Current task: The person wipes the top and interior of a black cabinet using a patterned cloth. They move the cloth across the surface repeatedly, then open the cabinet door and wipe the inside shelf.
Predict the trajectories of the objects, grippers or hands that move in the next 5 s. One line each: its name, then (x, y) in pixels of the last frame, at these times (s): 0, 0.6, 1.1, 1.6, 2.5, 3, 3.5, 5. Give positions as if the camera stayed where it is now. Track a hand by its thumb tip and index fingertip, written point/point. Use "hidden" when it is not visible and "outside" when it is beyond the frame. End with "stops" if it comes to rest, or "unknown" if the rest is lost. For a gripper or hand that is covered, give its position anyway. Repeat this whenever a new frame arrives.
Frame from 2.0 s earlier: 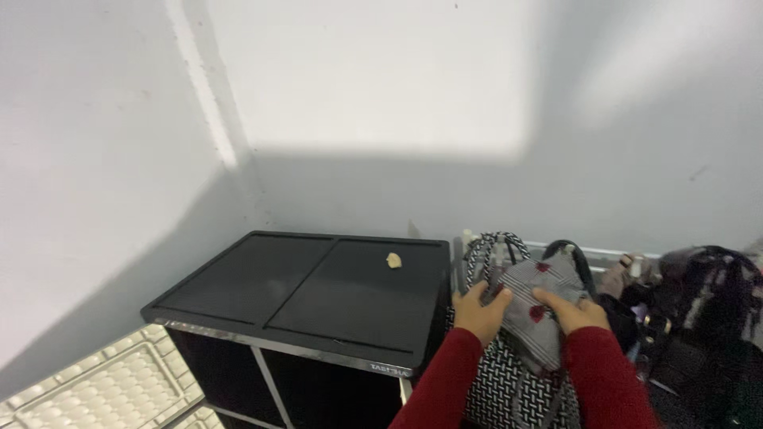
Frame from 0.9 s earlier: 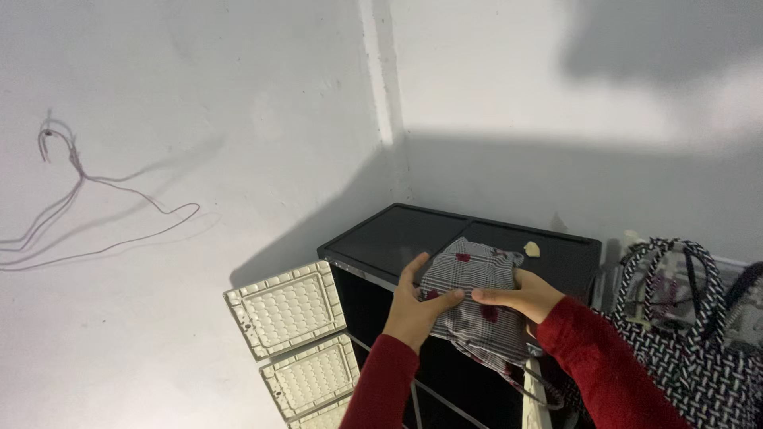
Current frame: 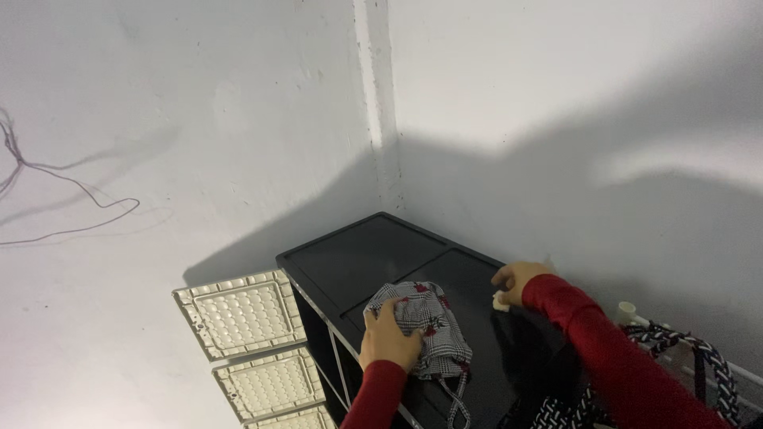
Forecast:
gray plaid cloth with red flowers: (427, 324) (427, 325) (428, 327) (425, 329) (444, 317) (475, 263) (461, 332) (473, 322)
small cream-colored scrap: (501, 302) (470, 293) (488, 395) hidden hidden hidden hidden hidden
left hand: (421, 334)/(394, 303) (424, 332)/(397, 300) (424, 336)/(399, 303) (422, 337)/(397, 305) (410, 295)/(407, 276) (380, 338)/(378, 342) (381, 358)/(377, 352) (380, 358)/(377, 359)
right hand: (501, 300)/(497, 280) (471, 298)/(466, 286) (500, 405)/(482, 392) outside (446, 286)/(432, 304) (473, 292)/(492, 259) (400, 359)/(390, 330) (397, 343)/(405, 343)

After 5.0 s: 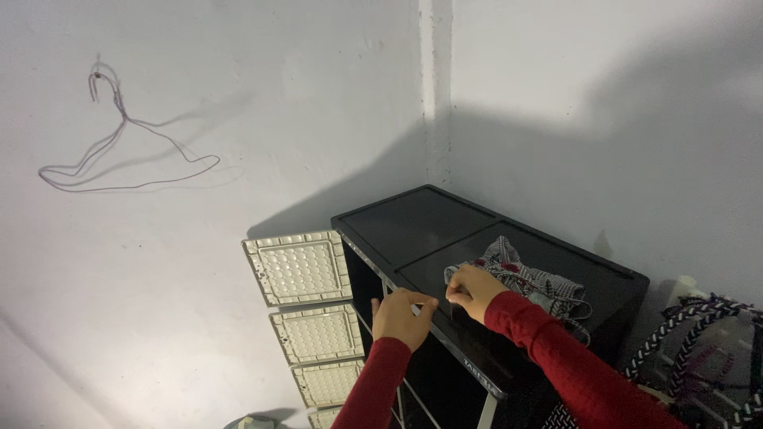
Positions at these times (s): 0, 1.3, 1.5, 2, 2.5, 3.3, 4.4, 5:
gray plaid cloth with red flowers: (522, 284) (522, 284) (522, 284) (522, 284) (522, 284) (522, 284) (500, 263) (514, 289)
left hand: (436, 303)/(432, 305) outside/(762, 411) outside outside outside outside (440, 287)/(422, 267) (439, 299)/(422, 281)
right hand: (450, 295)/(457, 296) outside outside outside outside outside (491, 284)/(498, 264) (515, 319)/(495, 294)

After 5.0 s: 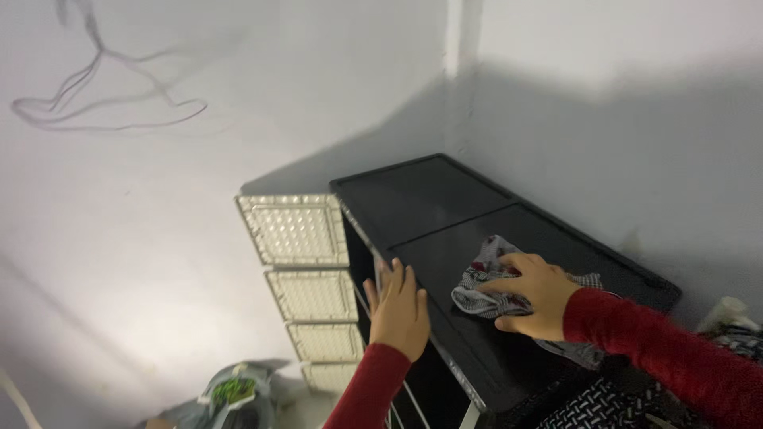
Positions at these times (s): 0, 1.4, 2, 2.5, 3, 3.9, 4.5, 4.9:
gray plaid cloth with red flowers: (507, 292) (520, 270) (523, 298) (523, 292) (520, 296) (520, 301) (532, 314) (563, 317)
left hand: (419, 294)/(405, 270) (418, 293)/(406, 268) (418, 295)/(405, 269) (420, 293)/(406, 267) (420, 295)/(407, 270) (418, 297)/(405, 270) (425, 295)/(406, 267) (436, 272)/(407, 258)
right hand: (501, 327)/(484, 294) (499, 337)/(478, 355) (496, 291)/(468, 296) (476, 299)/(477, 309) (482, 321)/(469, 296) (469, 352)/(473, 339) (493, 379)/(493, 363) (504, 383)/(493, 348)

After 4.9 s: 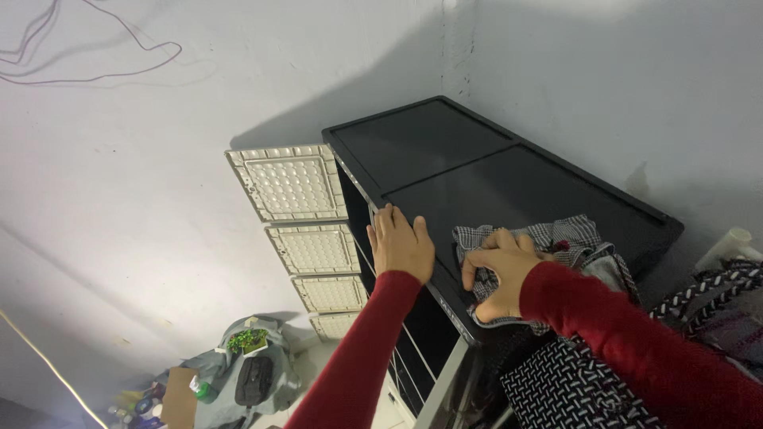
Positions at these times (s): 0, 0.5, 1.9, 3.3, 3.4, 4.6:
gray plaid cloth with red flowers: (542, 256) (539, 257) (511, 240) (494, 229) (489, 226) (503, 236)
left hand: (419, 220)/(391, 208) (400, 215)/(372, 194) stops
right hand: (484, 325)/(475, 292) (488, 321)/(455, 270) (426, 262)/(433, 256) (413, 243)/(419, 239) (407, 240)/(415, 233) (430, 255)/(437, 251)

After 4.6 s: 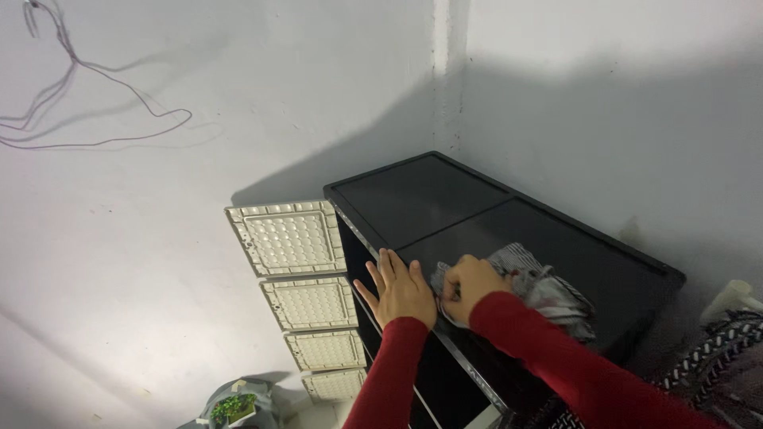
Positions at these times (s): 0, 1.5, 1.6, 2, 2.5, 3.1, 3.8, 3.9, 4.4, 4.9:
gray plaid cloth with red flowers: (522, 290) (607, 288) (627, 278) (602, 318) (646, 284) (642, 277) (607, 313) (610, 311) (585, 327) (617, 313)
left hand: (413, 265)/(385, 252) (525, 275)/(478, 254) (533, 283)/(486, 259) (549, 310)/(496, 272) (551, 312)/(507, 272) (548, 292)/(506, 255) unknown
right hand: (448, 309)/(455, 306) (604, 306)/(603, 287) (618, 296)/(617, 286) (592, 329)/(592, 324) (657, 295)/(673, 295) (660, 296)/(675, 290) (630, 328)/(636, 311) (619, 322)/(621, 313) (583, 330)/(588, 326) (652, 269)/(675, 267)

